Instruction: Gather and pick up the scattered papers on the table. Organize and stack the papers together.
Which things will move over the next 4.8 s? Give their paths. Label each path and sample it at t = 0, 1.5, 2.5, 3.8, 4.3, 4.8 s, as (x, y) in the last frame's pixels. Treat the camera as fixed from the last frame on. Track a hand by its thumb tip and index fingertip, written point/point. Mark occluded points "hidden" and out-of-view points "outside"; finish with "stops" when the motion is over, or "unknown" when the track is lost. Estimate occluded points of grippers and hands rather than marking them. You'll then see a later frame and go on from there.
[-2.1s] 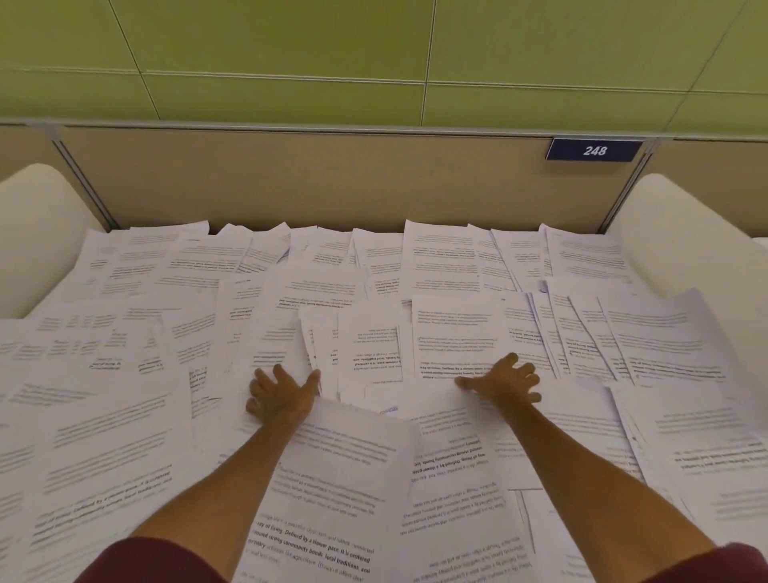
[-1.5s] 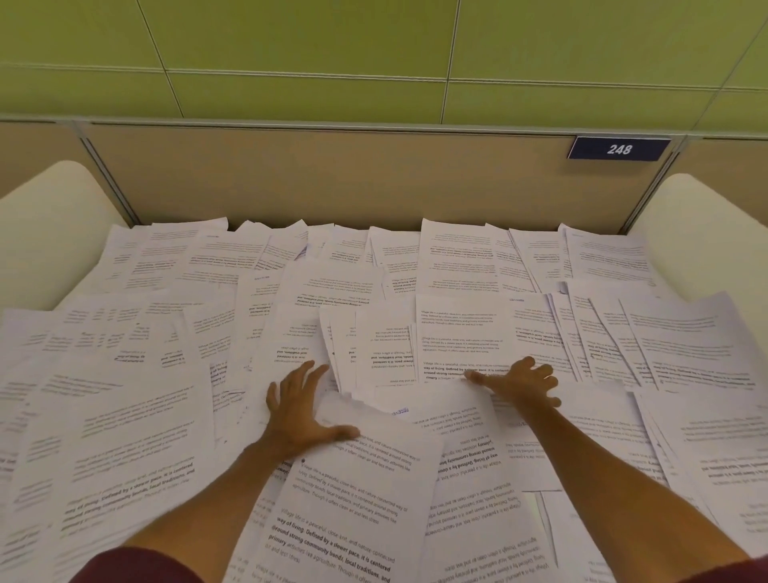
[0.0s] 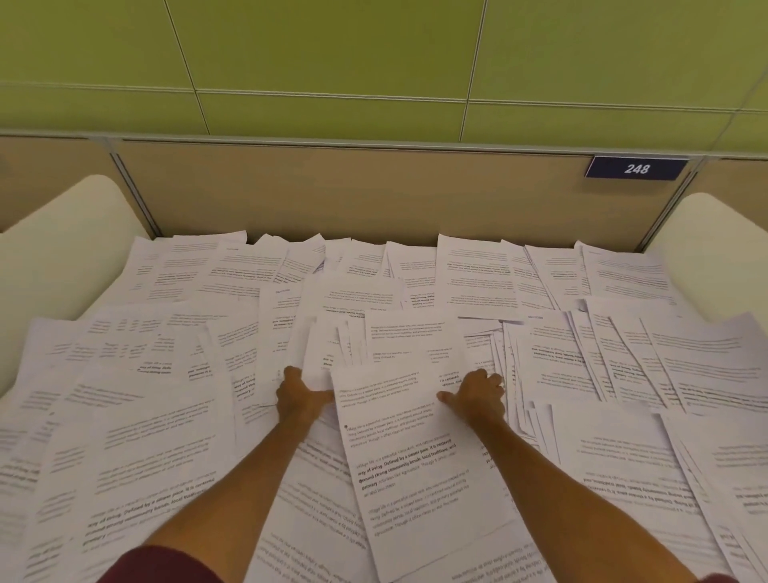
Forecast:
stack of printed papers: (408, 439) (372, 379) (390, 265) (433, 247) (414, 277) (427, 271)
left hand: (341, 391)/(309, 379) (320, 395)/(318, 356) (342, 239)/(337, 237) (374, 223)/(366, 215) (360, 297)/(358, 292) (354, 276)/(354, 284)
right hand: (435, 392)/(477, 376) (415, 385)/(456, 358) (441, 271)/(449, 260) (475, 244)/(486, 232) (456, 272)/(461, 264) (473, 253)/(475, 249)

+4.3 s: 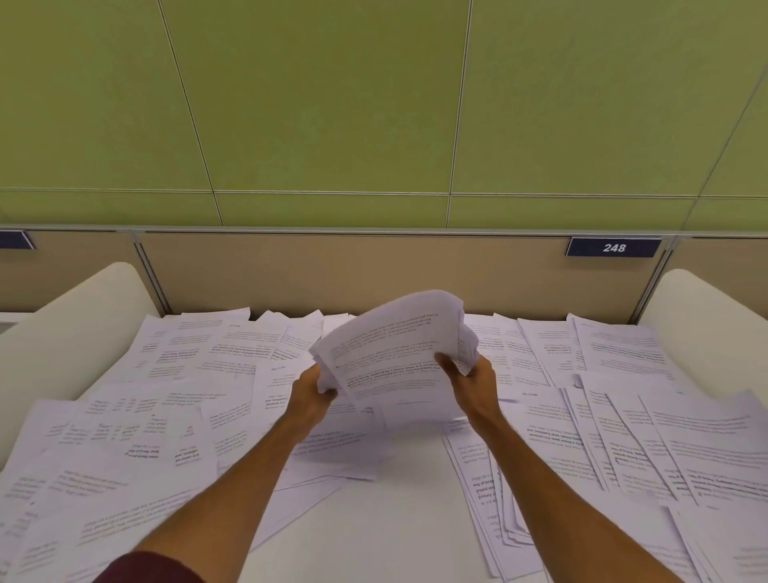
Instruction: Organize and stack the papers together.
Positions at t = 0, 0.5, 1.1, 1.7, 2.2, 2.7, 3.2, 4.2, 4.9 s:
stack of printed papers: (396, 361) (407, 356) (408, 439) (397, 432) (403, 396) (400, 356) (432, 444) (561, 552) (547, 538)
bundle of printed sheets: (684, 541) (684, 541) (684, 541) (684, 541) (684, 541) (684, 541) (684, 541) outside outside
left hand: (346, 379)/(345, 374) (340, 360)/(340, 367) (305, 403)/(311, 394) (325, 406)/(325, 390) (365, 389)/(358, 369) (365, 371)/(344, 357) (389, 417)/(390, 402) (509, 509)/(513, 487) (507, 514)/(500, 485)
right hand: (438, 354)/(443, 346) (452, 337)/(455, 332) (467, 408)/(471, 400) (456, 412)/(460, 405) (453, 348)/(445, 345) (431, 368)/(446, 351) (461, 422)/(482, 402) outside/(737, 573) outside

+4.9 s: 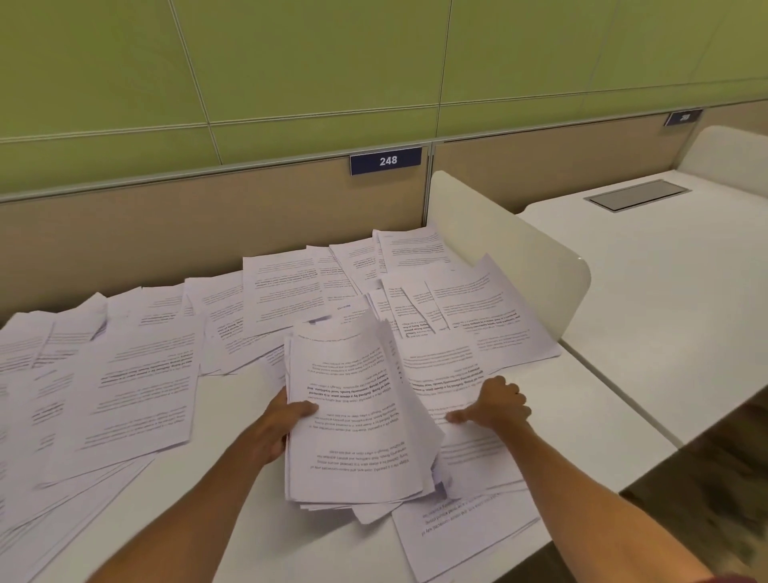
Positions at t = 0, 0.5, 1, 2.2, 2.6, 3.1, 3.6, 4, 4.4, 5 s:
stack of printed papers: (354, 415) (313, 423) (275, 420) (320, 382) (313, 393) (326, 383) (321, 385) (311, 391) (311, 393) (323, 400)
bundle of printed sheets: (462, 427) (428, 430) (401, 369) hidden hidden hidden hidden hidden hidden hidden
sheaf of printed sheets: (468, 313) (468, 313) (468, 313) (479, 323) (454, 339) (418, 339) (397, 348) (390, 347) (396, 343) (392, 281)
left hand: (316, 411)/(313, 391) (274, 420)/(268, 395) (231, 418)/(232, 393) (277, 381)/(280, 365) (276, 390)/(273, 383) (284, 371)/(279, 361) (281, 389)/(270, 368) (266, 401)/(256, 383) (261, 395)/(260, 386) (236, 364)/(267, 377)
right hand: (446, 417)/(496, 392) (438, 421)/(452, 395) (442, 353)/(443, 339) (420, 368)/(432, 344) (473, 338)/(496, 323) (442, 348)/(475, 325) (423, 342)/(440, 328) (413, 347)/(414, 337) (429, 349)/(424, 333) (422, 305)/(414, 288)

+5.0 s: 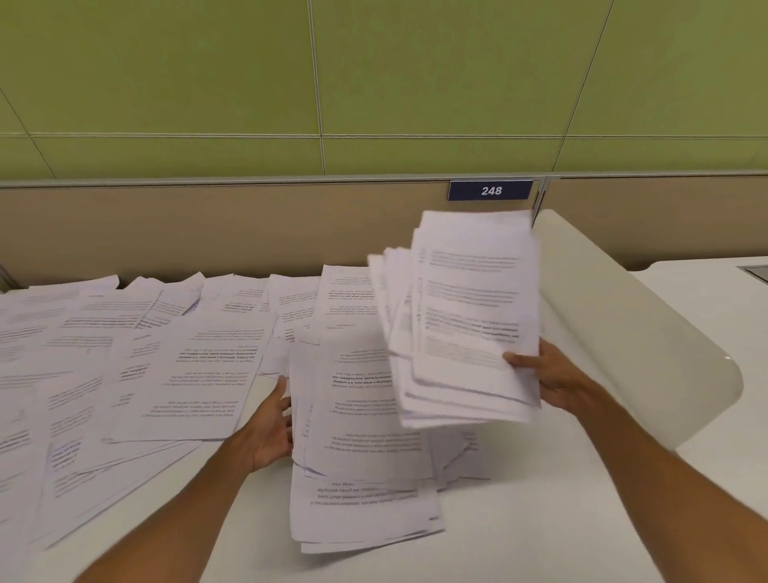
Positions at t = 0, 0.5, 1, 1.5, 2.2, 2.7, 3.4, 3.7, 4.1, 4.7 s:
stack of printed papers: (364, 439) (354, 429) (346, 439) (340, 442) (334, 462) (342, 422) (373, 328) (371, 329) (368, 307) (376, 388)
few printed sheets: (466, 454) (441, 399) (423, 383) (433, 382) (360, 423) hidden hidden hidden hidden hidden
left hand: (289, 377)/(315, 397) (297, 432)/(292, 394) (280, 451)/(277, 412) (266, 449)/(272, 409) (243, 390)/(271, 409) (257, 419)/(262, 393) (310, 316)/(286, 291) (310, 328)/(303, 314) (326, 333)/(309, 308) (343, 375)/(333, 364)
right hand: (496, 365)/(490, 341) (455, 401)/(494, 391) (413, 415)/(439, 404) (445, 397)/(447, 383) (387, 445)/(396, 423) (344, 429)/(370, 403) (374, 333)/(400, 309) (381, 339)/(392, 317) (387, 337)/(397, 313) (429, 347)/(438, 341)

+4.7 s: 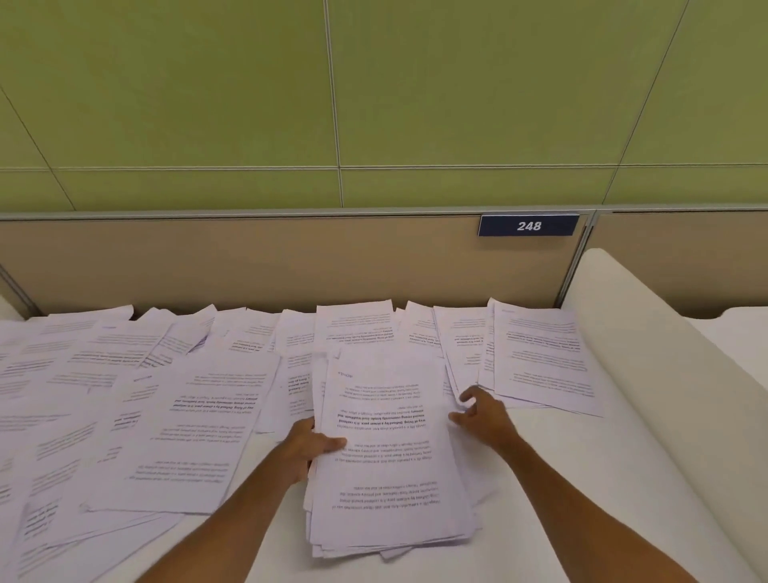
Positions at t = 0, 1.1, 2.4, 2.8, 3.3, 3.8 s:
stack of printed papers: (390, 447) (377, 460) (377, 460) (376, 471) (368, 455) (307, 464)
batch of printed sheets: (534, 358) (483, 354) (444, 329) (368, 425) hidden hidden
curled printed sheets: (356, 325) (356, 325) (356, 325) (356, 325) (435, 357) (413, 362)
left hand: (348, 445)/(339, 426) (314, 399)/(327, 423) (271, 413)/(307, 444) (316, 442)/(309, 444) (306, 462)/(297, 422) (239, 481)/(230, 443)
right hand: (450, 414)/(462, 406) (496, 402)/(545, 381) (482, 388)/(478, 369) (420, 436)/(428, 424) (435, 400)/(492, 391) (413, 406)/(446, 388)

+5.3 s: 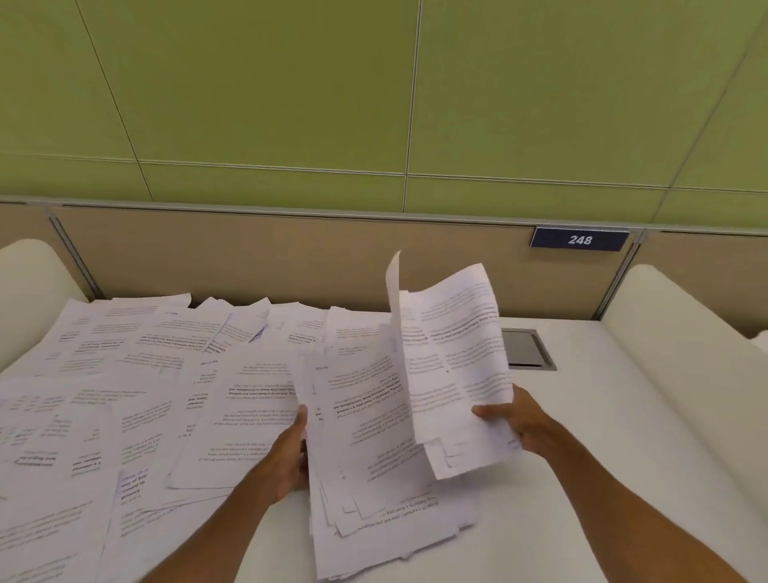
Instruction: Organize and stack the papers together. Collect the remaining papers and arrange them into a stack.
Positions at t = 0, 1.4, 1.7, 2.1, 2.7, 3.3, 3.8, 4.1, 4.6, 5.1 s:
stack of printed papers: (374, 451) (428, 326) (441, 337) (433, 348) (454, 468) (498, 442) stops
loose printed sheets: (240, 415) (240, 415) (240, 415) (240, 415) (240, 415) (240, 415) (240, 415) (269, 400) (278, 395) (218, 384)
loose printed sheets: (358, 328) (358, 328) (358, 328) (358, 328) (358, 328) (358, 328) (358, 328) (335, 354) (336, 349) (309, 360)
left hand: (310, 412)/(327, 422) (382, 359)/(378, 330) (411, 341)/(379, 315) (401, 362)/(386, 343) (405, 448)/(397, 427) (364, 399)/(364, 405) (246, 396)/(210, 403) (263, 403)/(210, 394) (246, 392)/(240, 375) (185, 395)/(177, 380)
right hand: (468, 417)/(471, 395) (458, 349)/(463, 326) (474, 352)/(489, 320) (476, 354)/(477, 334) (489, 448)/(481, 431) (514, 398)/(538, 386) (379, 383)/(398, 364) (339, 402)/(366, 383) (347, 390)/(391, 371) (338, 396)/(368, 383)

